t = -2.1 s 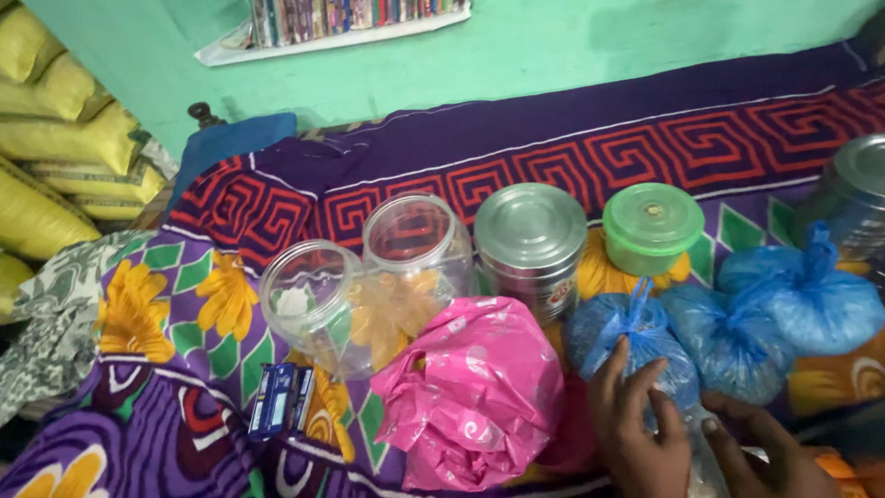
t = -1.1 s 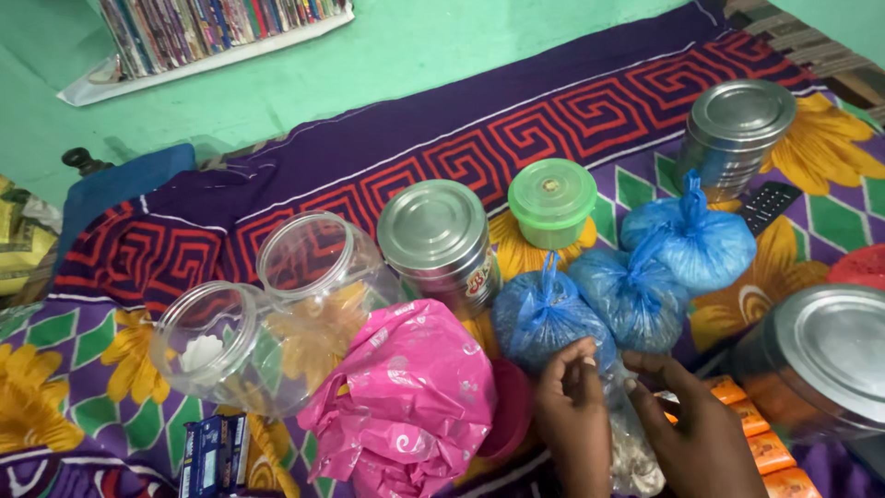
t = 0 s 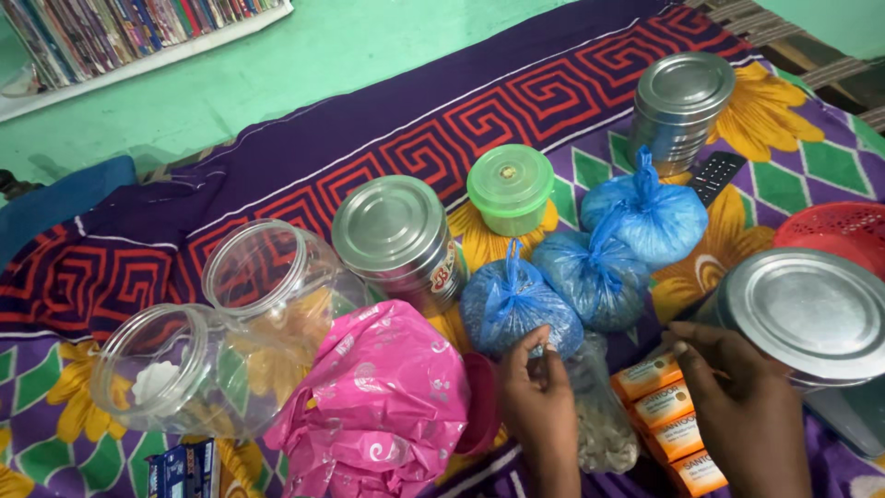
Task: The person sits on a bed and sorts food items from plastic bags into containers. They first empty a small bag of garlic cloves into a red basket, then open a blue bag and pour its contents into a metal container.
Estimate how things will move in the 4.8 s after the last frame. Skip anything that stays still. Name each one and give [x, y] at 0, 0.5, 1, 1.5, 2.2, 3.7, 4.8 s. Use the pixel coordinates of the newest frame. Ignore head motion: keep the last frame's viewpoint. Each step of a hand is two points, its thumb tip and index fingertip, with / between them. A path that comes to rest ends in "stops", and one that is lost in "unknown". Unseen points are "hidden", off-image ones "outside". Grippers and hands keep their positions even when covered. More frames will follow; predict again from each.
clear plastic garlic bag: [599, 415] [609, 434] [601, 418] [615, 436] [619, 439] hidden [586, 401]
orange soap multipack: [669, 422] [669, 422] [669, 422] [720, 423] [679, 398] [561, 370] [534, 278]
left hand: [550, 351]/[542, 328] [596, 370]/[591, 352] [568, 359]/[557, 338] [602, 370]/[595, 346] [613, 363]/[610, 341] [503, 354]/[544, 318] [500, 340]/[490, 322]
right hand: [682, 352]/[681, 331] [640, 358]/[638, 337] [645, 354]/[657, 324] [633, 377]/[654, 346] [641, 450]/[748, 372] [571, 378]/[646, 308] [594, 278]/[600, 261]

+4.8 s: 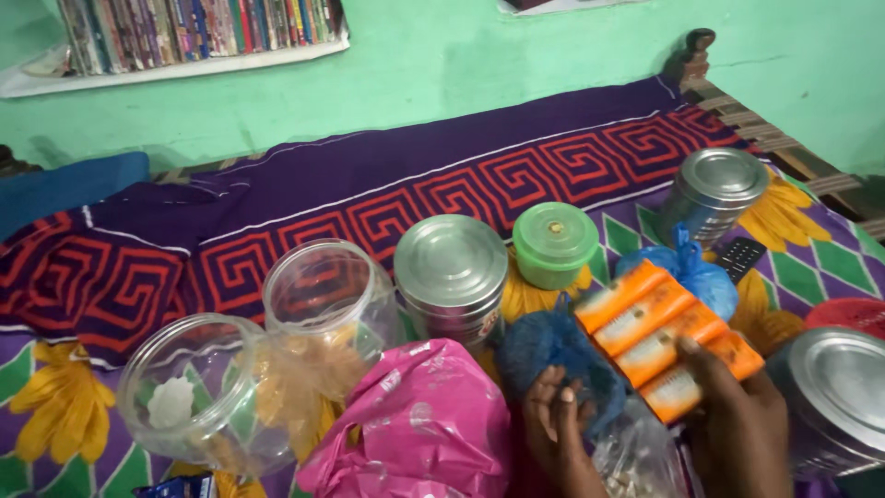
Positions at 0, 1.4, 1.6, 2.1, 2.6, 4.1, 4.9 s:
clear plastic garlic bag: [639, 457] [639, 457] [639, 457] [639, 457] [639, 457] [669, 423] [643, 433]
orange soap multipack: [664, 340] [596, 261] stops
plain steel canister with lid: [830, 398] [830, 398] [830, 398] [859, 390] [824, 405] [789, 254] [622, 191]
left hand: [565, 396]/[550, 376] [604, 411]/[603, 401] [602, 404]/[602, 394] [606, 403]/[600, 391] [615, 407]/[612, 396] [686, 425]/[678, 388] [659, 425]/[656, 396]
right hand: [693, 346]/[691, 330] [847, 362]/[855, 325] [822, 420]/[817, 398] [802, 408]/outside [796, 477]/outside [786, 290]/[884, 181] [603, 201]/[627, 153]

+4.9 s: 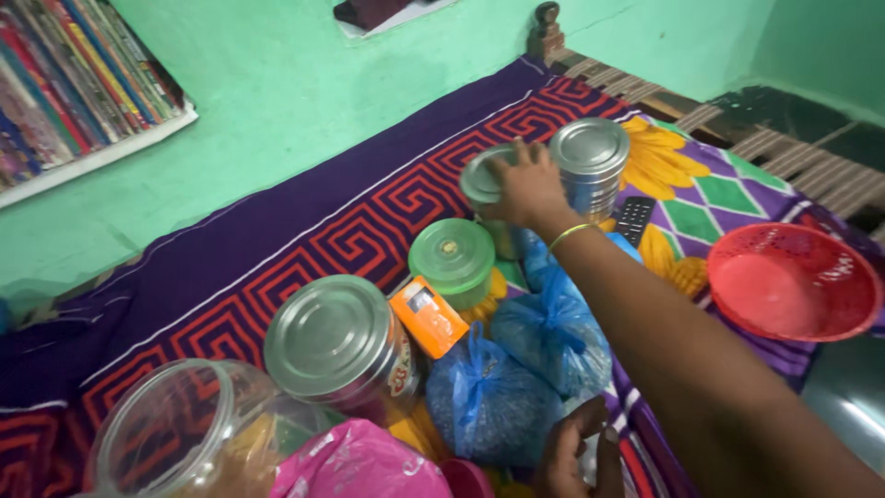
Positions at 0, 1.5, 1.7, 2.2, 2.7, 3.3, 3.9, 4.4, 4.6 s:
clear plastic garlic bag: [592, 450] [594, 480] [614, 486] [617, 455] [617, 454] [619, 431] [610, 460] [624, 450] [623, 460]
plain steel canister with lid: [498, 198] [515, 202] stops
left hand: [603, 437]/[592, 405] [560, 439]/[548, 417] [561, 434]/[539, 414] [553, 448]/[517, 428] [599, 434]/[590, 426] [548, 451]/[571, 434] [527, 449]/[551, 442] [626, 461]/[604, 432] [631, 470]/[608, 427]
right hand: [481, 216]/[488, 161] [593, 440]/[594, 420] [619, 449]/[614, 450] [645, 441]/[651, 442] [633, 435]/[634, 416] [701, 398]/[669, 393] [668, 406]/[651, 409] [640, 415]/[637, 391] [622, 472]/[608, 409]

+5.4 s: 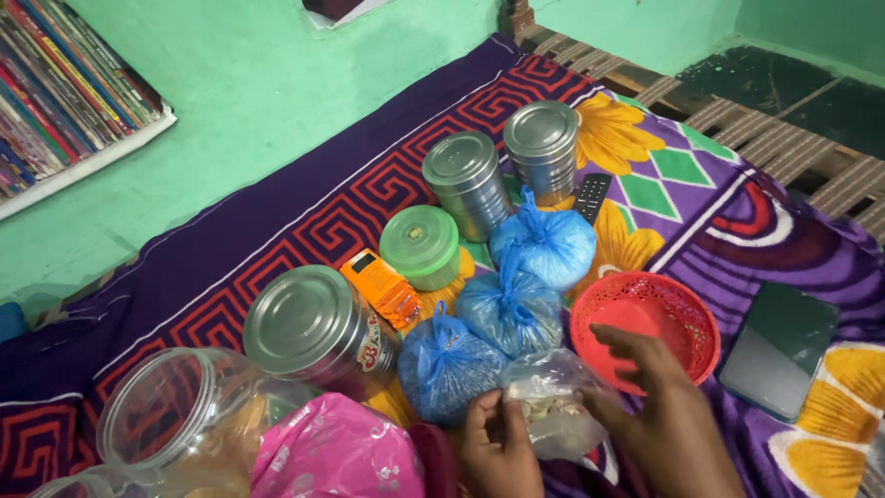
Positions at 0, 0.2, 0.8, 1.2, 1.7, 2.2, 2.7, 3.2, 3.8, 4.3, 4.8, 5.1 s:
clear plastic garlic bag: [552, 404] [559, 406] [562, 408] [560, 417] [595, 401] [589, 407] [580, 440] [580, 431] [567, 433] [560, 429] [591, 412] [590, 411]
red plastic basket: [646, 329] [646, 329] [646, 329] [646, 329] [646, 329] [646, 329] [646, 329] [646, 329] [645, 335] [648, 364] stops
handful of garlic cloves: hidden hidden hidden hidden hidden hidden [586, 416] [645, 349] [620, 388] stops
left hand: [512, 399]/[508, 396] [519, 398]/[513, 401] [536, 402]/[531, 399] [522, 392]/[522, 398] [552, 398]/[548, 397] [547, 394]/[543, 395] [541, 393]/[541, 392] [540, 390]/[540, 392] [518, 390]/[518, 389] [518, 390]/[520, 391] [547, 394]/[544, 396] [547, 393]/[545, 394]
right hand: [590, 397]/[605, 340] [572, 421]/[567, 400] [580, 470]/[556, 371] [594, 434]/[569, 408] [548, 411]/[547, 396] [546, 414]/[553, 410] [578, 419]/[570, 409] [633, 348]/[632, 335] [606, 385]/[605, 370] [576, 440]/[564, 417] [546, 429]/[548, 400] [534, 424]/[534, 398]

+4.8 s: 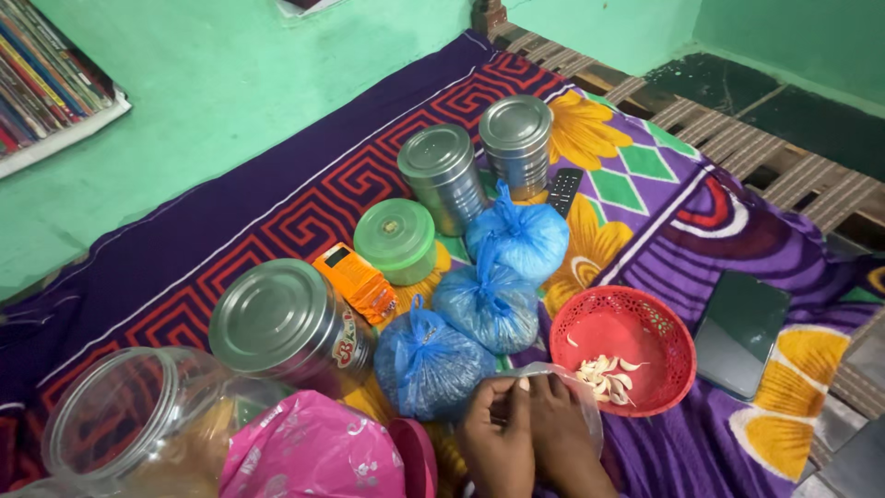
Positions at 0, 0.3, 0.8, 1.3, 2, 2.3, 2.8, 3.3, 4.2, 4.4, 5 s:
clear plastic garlic bag: [564, 398] [564, 397] [551, 427] [556, 425] [524, 393] [530, 393] [499, 410] [493, 421] [550, 409] [536, 409] [542, 374]
left hand: [522, 383]/[519, 385] [522, 382]/[521, 383] [513, 380]/[516, 380] [518, 381]/[517, 382] [484, 382]/[485, 379] [472, 381]/[473, 370] [444, 398]/[487, 369] [455, 396]/[495, 370] [478, 391]/[492, 373] [479, 388]/[481, 361] [486, 380]/[505, 353]
right hand: [522, 419]/[523, 391] [511, 415]/[510, 389] [549, 414]/[537, 395] [614, 367]/[615, 345] [524, 414]/[526, 396] [533, 390]/[518, 369] [579, 382]/[578, 369] [559, 408]/[559, 383] [540, 417]/[524, 394] [531, 418]/[518, 396] [537, 390]/[527, 371]

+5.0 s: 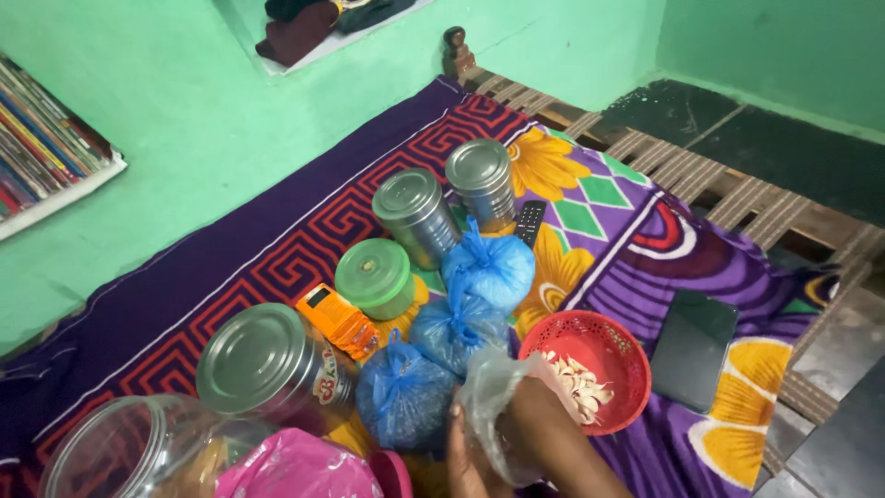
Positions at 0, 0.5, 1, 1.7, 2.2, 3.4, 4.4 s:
clear plastic garlic bag: [509, 404] [470, 412] [508, 388] [507, 354] [516, 356] [528, 353] [534, 346]
left hand: [455, 414]/[474, 385] [423, 408]/[450, 382] [463, 402]/[450, 374] [460, 396]/[440, 358] [482, 394]/[453, 354] [494, 400]/[464, 355] [524, 396]/[479, 350]
right hand: [504, 419]/[495, 401] [549, 397]/[542, 391] [593, 376]/[589, 355] [552, 378]/[561, 388] [557, 382]/[560, 393] [563, 381]/[560, 386] [569, 379]/[558, 378]

